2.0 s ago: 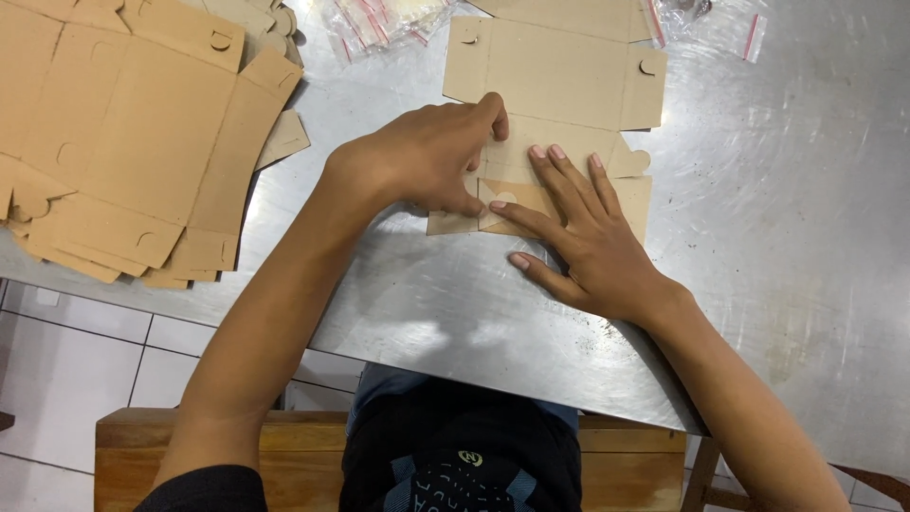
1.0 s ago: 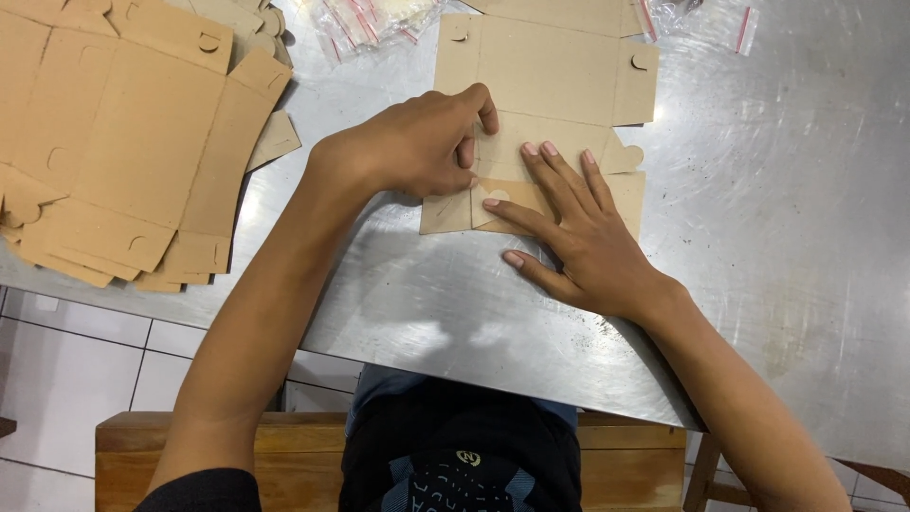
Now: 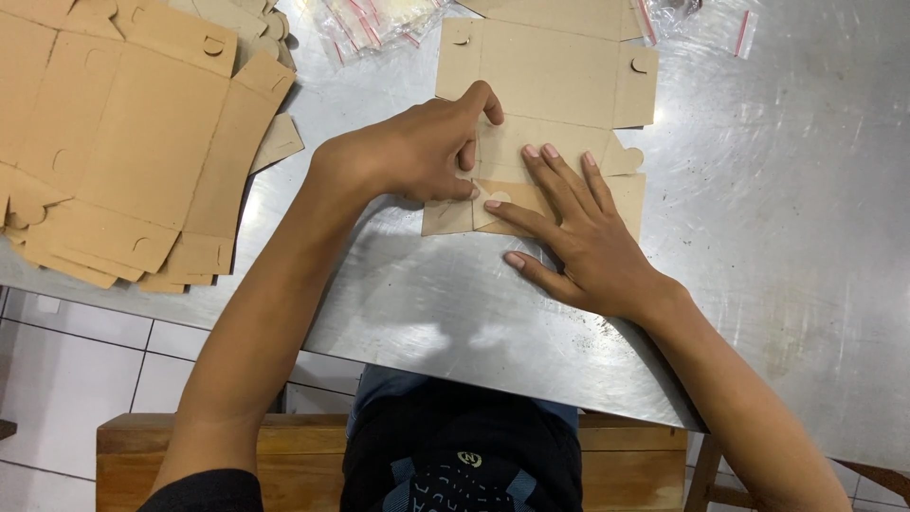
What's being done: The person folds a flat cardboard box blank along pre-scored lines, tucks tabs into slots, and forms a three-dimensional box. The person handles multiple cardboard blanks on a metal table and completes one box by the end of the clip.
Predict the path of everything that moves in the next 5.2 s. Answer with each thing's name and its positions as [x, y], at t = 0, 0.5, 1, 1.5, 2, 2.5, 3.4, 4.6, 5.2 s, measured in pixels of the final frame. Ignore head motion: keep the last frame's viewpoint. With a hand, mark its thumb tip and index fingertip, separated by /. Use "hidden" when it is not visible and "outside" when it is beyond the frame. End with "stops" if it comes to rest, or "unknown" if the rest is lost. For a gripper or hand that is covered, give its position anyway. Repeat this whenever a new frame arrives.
brown cardboard box blank: [545, 125] [544, 125] [544, 125] [544, 125] [544, 126] [547, 128] [545, 138] [575, 110] [595, 187]
left hand: [470, 193]/[494, 131] [471, 218]/[492, 134] [476, 235]/[495, 130] [491, 204]/[492, 131] [477, 248]/[479, 194] [455, 213]/[470, 238] [451, 246]/[483, 241] [590, 232]/[573, 232] [582, 259]/[610, 185]
right hand: [508, 257]/[486, 204] [508, 257]/[486, 204] [506, 258]/[485, 205] [525, 248]/[518, 183] [621, 254]/[602, 204] [616, 226]/[606, 217] [592, 267]/[575, 244] [699, 161]/[705, 108] [740, 145]/[729, 157]

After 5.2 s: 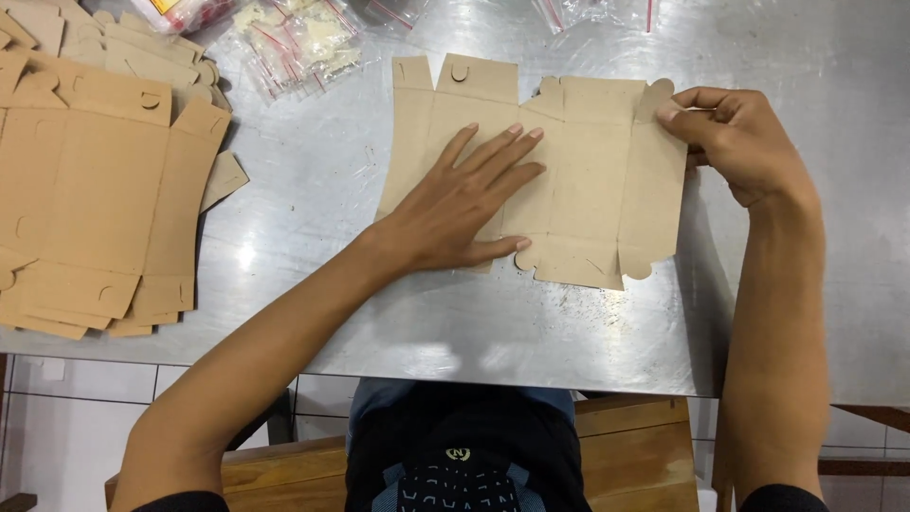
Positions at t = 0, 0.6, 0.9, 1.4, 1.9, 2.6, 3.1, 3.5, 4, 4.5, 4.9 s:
brown cardboard box blank: [533, 174] [536, 172] [535, 170] [501, 167] [492, 165] [490, 170] [483, 173] stops
left hand: [529, 244]/[543, 169] [535, 249]/[553, 166] [546, 257]/[559, 159] [527, 260]/[542, 156] [507, 237]/[514, 111] [523, 221]/[529, 127] [503, 230]/[521, 134] [506, 237]/[520, 133] stops
right hand: [660, 113]/[654, 126] [667, 91]/[647, 107] [655, 88]/[623, 108] [552, 154]/[536, 119] [521, 184]/[512, 151] [560, 185]/[580, 80] [522, 241]/[556, 89] [528, 215]/[558, 86] [548, 151]/[567, 79] [549, 150]/[565, 82] [526, 223]/[550, 90]

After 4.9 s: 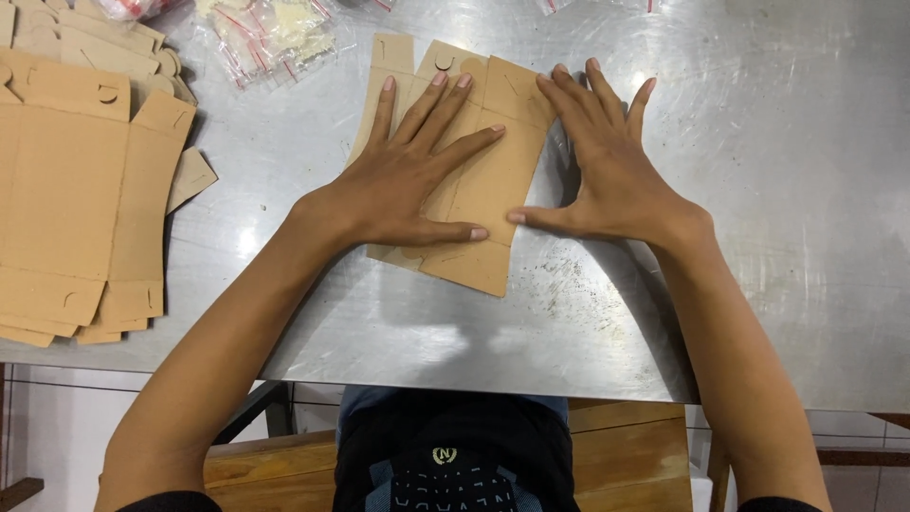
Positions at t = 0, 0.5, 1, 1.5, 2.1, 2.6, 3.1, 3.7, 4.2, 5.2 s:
right hand: [510, 223]/[537, 78] [506, 239]/[534, 81] [519, 201]/[546, 72] [542, 134]/[558, 64] [521, 181]/[546, 75] [505, 242]/[534, 80] [512, 217]/[537, 76] [547, 131]/[558, 67] [528, 155]/[551, 71] [511, 220]/[530, 84]

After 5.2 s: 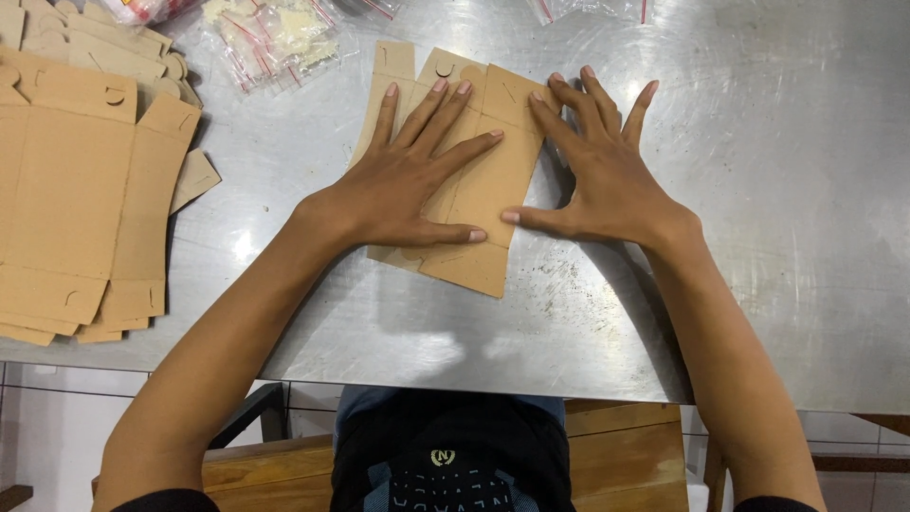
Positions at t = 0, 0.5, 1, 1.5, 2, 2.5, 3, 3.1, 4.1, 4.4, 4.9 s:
brown cardboard box blank: [461, 174] [460, 174] [462, 172] [463, 175] [489, 174] [523, 186] [509, 189] [508, 191] [508, 190] [515, 191] [516, 193]
left hand: [487, 240]/[503, 129] [488, 239]/[504, 130] [486, 220]/[484, 98] [457, 142]/[442, 74] [413, 63]/[461, 48] [522, 203]/[574, 210] [466, 102]/[493, 102] [439, 83]/[451, 74] [445, 124]/[427, 93] [430, 120]/[421, 91] [440, 107]/[451, 80]
right hand: [509, 222]/[527, 91] [531, 154]/[533, 96] [532, 145]/[534, 96] [511, 238]/[533, 89] [561, 137]/[545, 91] [715, 39]/[632, 69] [572, 127]/[555, 131] [554, 141]/[541, 144] [557, 153]/[527, 152] [553, 159]/[516, 153] [551, 157]/[518, 150]

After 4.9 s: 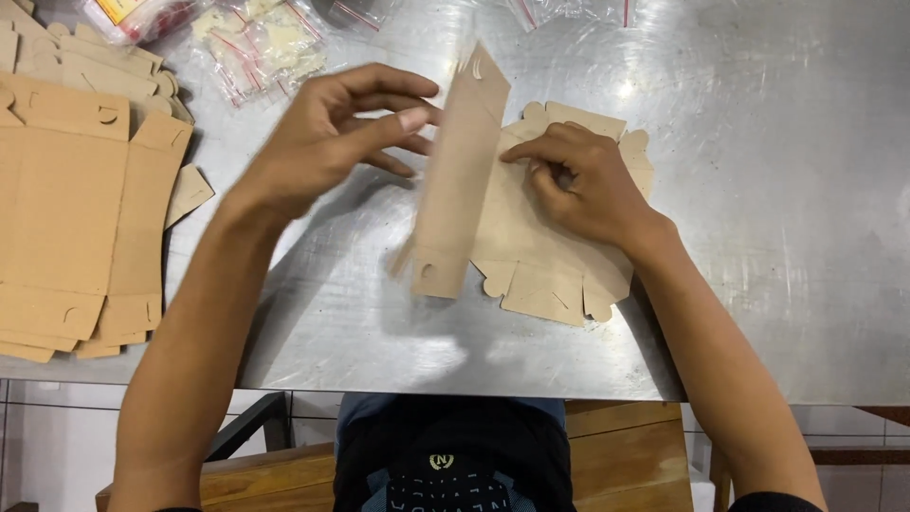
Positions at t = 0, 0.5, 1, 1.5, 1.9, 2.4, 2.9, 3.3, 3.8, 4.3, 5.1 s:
brown cardboard box blank: [505, 202] [554, 210] [532, 215] [530, 215] [529, 215] [531, 214] [529, 217] [530, 216] [531, 213] [529, 211] [536, 217]
left hand: [424, 121]/[436, 95] [504, 248]/[519, 211] [471, 215]/[486, 181] [469, 162]/[475, 132] [482, 243]/[486, 121] [481, 283]/[500, 139] [484, 198]/[492, 131] [479, 144]/[487, 129] [479, 232]/[491, 131] [480, 278]/[492, 125] [481, 179]/[500, 111]
right hand: [539, 165]/[506, 159] [673, 64]/[639, 68] [514, 171]/[501, 157] [518, 159]/[503, 154] [516, 161]/[501, 155] [512, 162]/[502, 153] [512, 163]/[500, 159] [515, 164]/[501, 159] [515, 161]/[503, 157] [509, 164]/[501, 153] [516, 163]/[504, 157]

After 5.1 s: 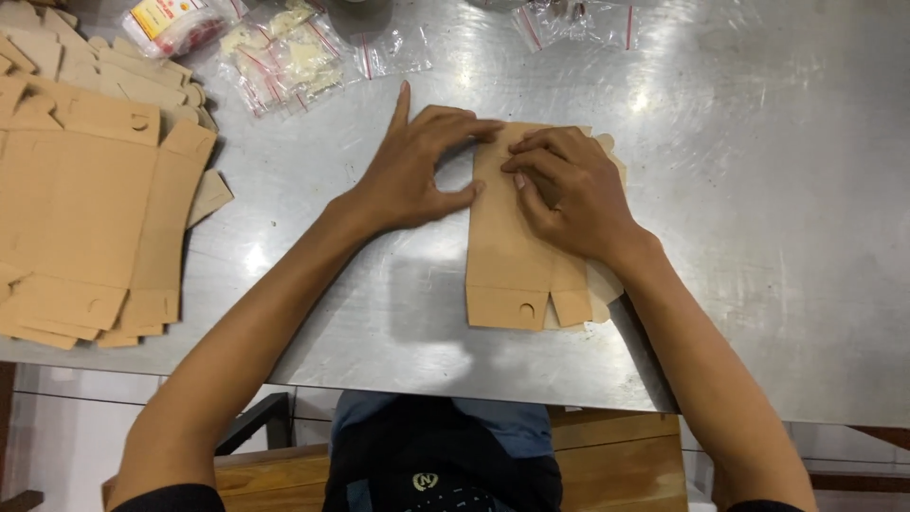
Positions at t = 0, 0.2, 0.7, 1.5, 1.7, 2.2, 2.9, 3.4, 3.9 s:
brown cardboard box blank: [535, 228] [535, 228] [532, 226] [532, 225] [535, 224] [545, 215] [501, 154] [448, 132] [453, 129]
left hand: [483, 190]/[503, 126] [480, 164]/[497, 132] [480, 163]/[494, 132] [480, 296]/[506, 147] [515, 331]/[520, 168] [543, 332]/[601, 263] [403, 96]/[406, 108] [257, 103]/[143, 1] [493, 278]/[502, 231]
right hand: [517, 176]/[505, 169] [520, 174]/[506, 170] [521, 179]/[507, 170] [536, 173]/[508, 166] [554, 171]/[525, 163] [632, 138]/[596, 134] [649, 136]/[623, 127] [593, 171]/[575, 166] [614, 150]/[600, 151]

